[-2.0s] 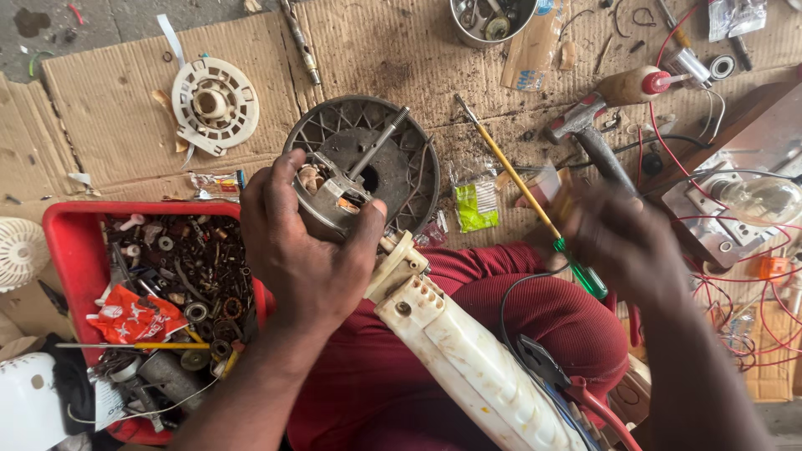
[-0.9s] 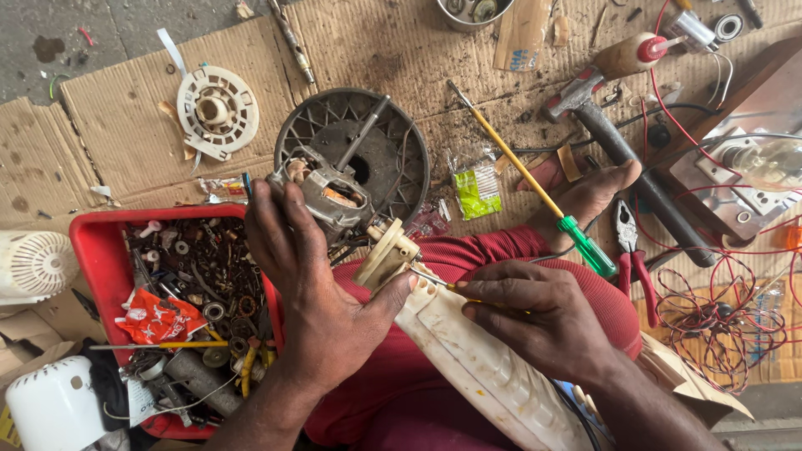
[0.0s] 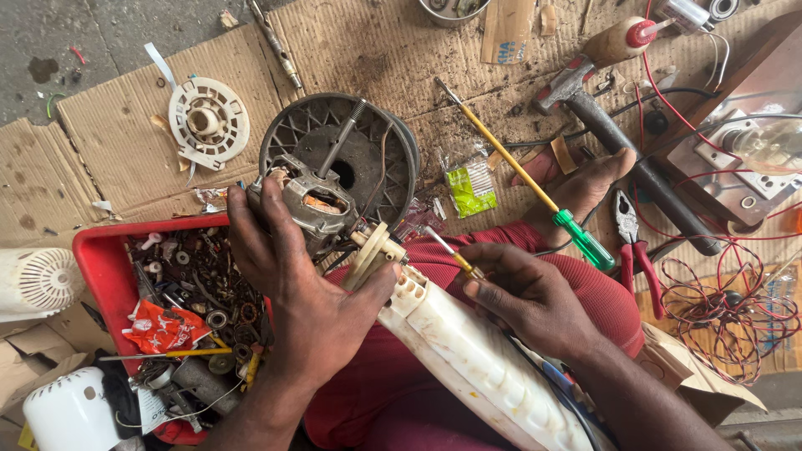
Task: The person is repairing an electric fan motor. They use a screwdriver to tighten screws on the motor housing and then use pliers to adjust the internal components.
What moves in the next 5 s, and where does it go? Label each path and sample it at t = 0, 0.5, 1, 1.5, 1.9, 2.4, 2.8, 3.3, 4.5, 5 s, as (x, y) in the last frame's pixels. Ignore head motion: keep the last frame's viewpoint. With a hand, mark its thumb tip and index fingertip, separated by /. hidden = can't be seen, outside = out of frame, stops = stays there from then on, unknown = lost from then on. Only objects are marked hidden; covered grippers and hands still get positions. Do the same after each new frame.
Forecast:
white fan body with exposed motor: (407, 301) (408, 308) (406, 308) (395, 311) (396, 308) (397, 305) (407, 295) (425, 279) (408, 289) (425, 286)
small yellow screwdriver: (461, 262) (454, 249) (450, 257) (462, 280) (456, 282) (442, 290) (451, 288) (434, 242) stops
left hand: (393, 271)/(264, 181) (388, 275)/(262, 169) (384, 272)/(284, 181) (363, 281)/(261, 194) (360, 276)/(263, 186) (363, 270)/(265, 193) (387, 268)/(273, 185) (393, 260)/(281, 171) (368, 267)/(353, 244) (412, 260)/(398, 250)
right hand: (478, 284)/(469, 250) (465, 277)/(448, 246) (455, 280)/(443, 270) (450, 348)/(445, 302) (444, 352)/(448, 289) (429, 385)/(444, 288) (445, 362)/(454, 281) (420, 260)/(421, 260) (420, 265)/(412, 259) (422, 265)/(408, 258)

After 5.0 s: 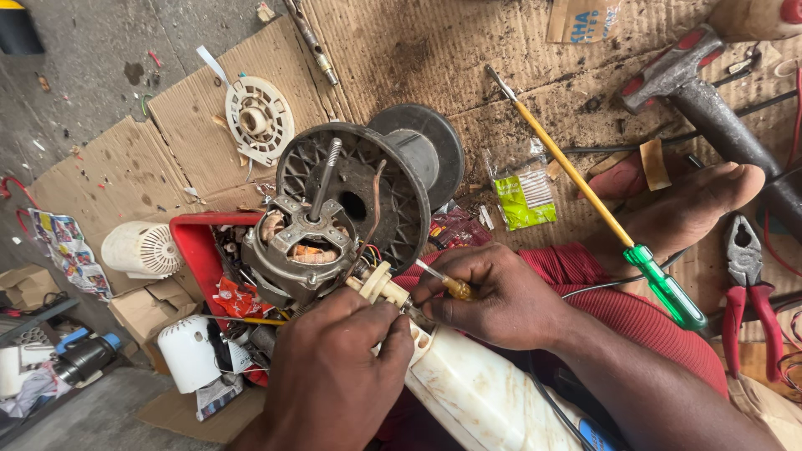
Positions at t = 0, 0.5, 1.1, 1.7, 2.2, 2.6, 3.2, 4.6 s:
white fan body with exposed motor: (424, 348) (438, 342) (427, 347) (422, 349) (428, 340) (423, 341) (411, 337) (411, 340)
small yellow screwdriver: (452, 286) (447, 275) (454, 283) (456, 273) (446, 283) (447, 285) (429, 303) (436, 298)
left hand: (404, 324)/(394, 308) (402, 317)/(390, 307) (402, 325)/(397, 314) (395, 310)/(386, 310) (406, 308)/(391, 299) (391, 316)/(385, 305) (383, 326)/(378, 323) (379, 328)/(376, 318)
right hand: (432, 314)/(418, 303) (432, 306)/(417, 297) (437, 322)/(417, 307) (424, 312)/(413, 303) (434, 384)/(417, 300) (431, 389)/(431, 294) (414, 394)/(417, 291) (413, 341)/(393, 299)

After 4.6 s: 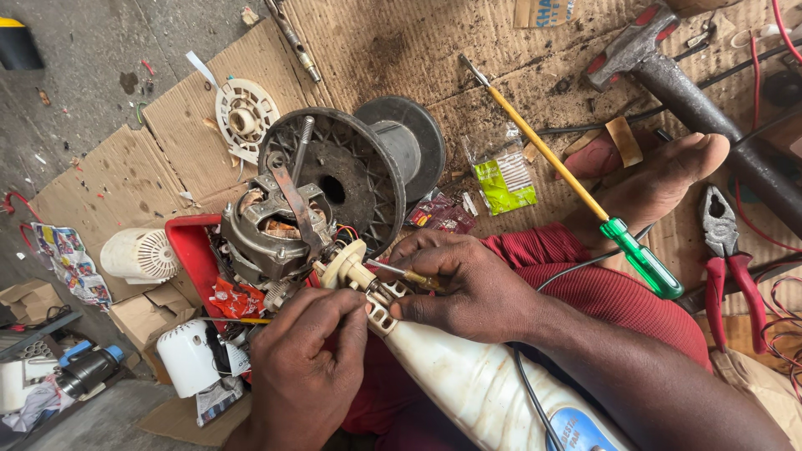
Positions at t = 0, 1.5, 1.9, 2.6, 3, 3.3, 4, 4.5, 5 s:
small yellow screwdriver: (415, 278) (417, 273) (417, 266) (413, 266) (412, 271) (413, 265) (414, 275) (415, 273) (436, 251)
right hand: (393, 320)/(374, 281) (397, 319)/(380, 282) (397, 313)/(383, 276) (398, 314)/(383, 284) (397, 314)/(379, 282) (398, 313)/(384, 284) (401, 313)/(379, 282) (405, 311)/(378, 273) (454, 284)/(428, 232)

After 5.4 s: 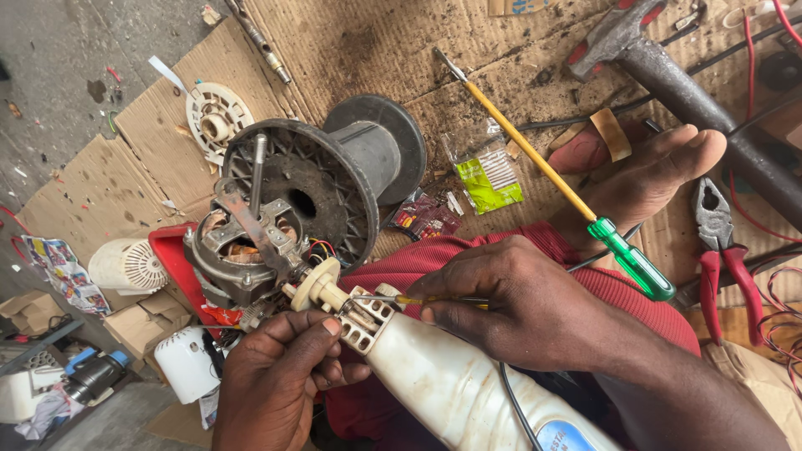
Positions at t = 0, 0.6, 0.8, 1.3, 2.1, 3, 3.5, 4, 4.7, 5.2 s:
white fan body with exposed motor: (372, 328) (371, 328) (371, 328) (371, 327) (370, 328) (370, 326) (361, 348) (359, 339) (357, 351) (357, 344)
small yellow screwdriver: (409, 299) (401, 306) (411, 298) (407, 295) (410, 286) (380, 283) (394, 320) (399, 306) (422, 278) (409, 313)
left hand: (326, 327)/(334, 330) (327, 331)/(333, 331) (322, 330)/(331, 330) (322, 332)/(330, 334) (324, 328)/(330, 328) (334, 317)/(343, 314) (321, 335)/(336, 332) (314, 335)/(321, 332) (337, 329)/(340, 317) (334, 329)/(334, 318)
right hand: (432, 318)/(410, 300) (425, 323)/(408, 310) (438, 316)/(421, 304) (434, 317)/(415, 303) (438, 302)/(422, 289) (382, 341)/(375, 279) (363, 410)/(373, 312) (376, 386)/(394, 295) (431, 301)/(419, 275) (421, 335)/(419, 316)

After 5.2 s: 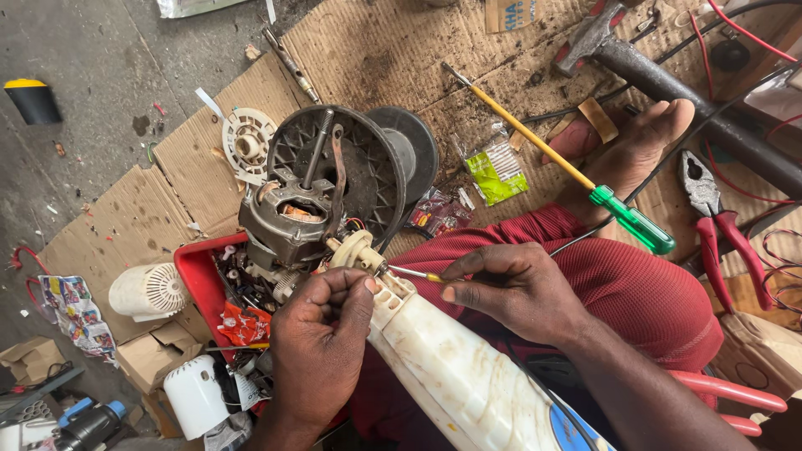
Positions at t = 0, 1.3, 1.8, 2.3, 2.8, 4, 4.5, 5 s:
small yellow screwdriver: (436, 278) (437, 275) (438, 274) (438, 270) (437, 268) (455, 274) (447, 284) (446, 277)
left hand: (371, 288)/(369, 281) (373, 284)/(372, 277) (366, 285)/(365, 275) (367, 282)/(362, 274) (362, 281)/(347, 261) (361, 278)/(361, 250) (360, 277)/(364, 253) (353, 284)/(360, 247)
right hand: (450, 296)/(445, 282) (450, 293)/(446, 281) (450, 291)/(447, 280) (451, 290)/(447, 276) (451, 286)/(448, 272) (440, 330)/(444, 292) (420, 365)/(444, 311) (410, 369)/(422, 305)

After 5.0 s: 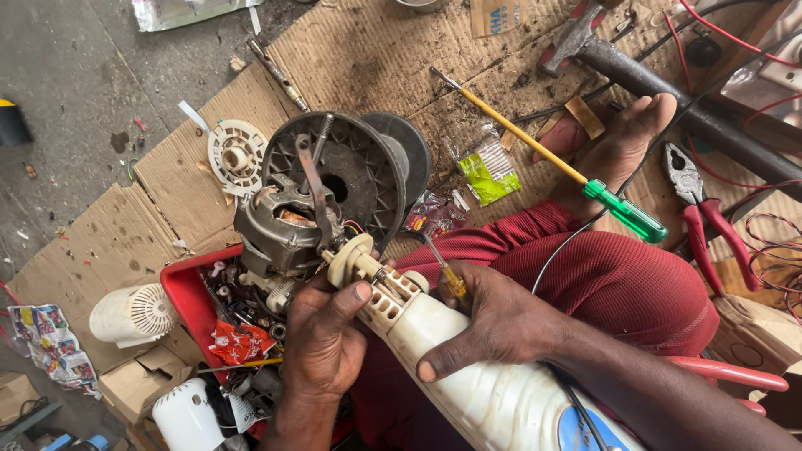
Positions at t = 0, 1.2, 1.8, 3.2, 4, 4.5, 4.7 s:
white fan body with exposed motor: (395, 307) (398, 304) (386, 307) (401, 316) (417, 292) (430, 294) (431, 291)
small yellow screwdriver: (452, 278) (442, 281) (450, 271) (437, 257) (469, 226) (459, 260) (457, 258)
left hand: (361, 290)/(364, 253) (371, 280)/(354, 277) (344, 284)/(332, 286) (406, 325)/(396, 274) (379, 306)/(367, 297) (409, 280)/(398, 266) (412, 274)/(402, 268)
right hand: (424, 371)/(429, 309) (442, 341)/(427, 315) (423, 287)/(433, 304) (409, 289)/(408, 271) (465, 242)/(443, 218) (442, 279)/(421, 268) (438, 279)/(416, 269)

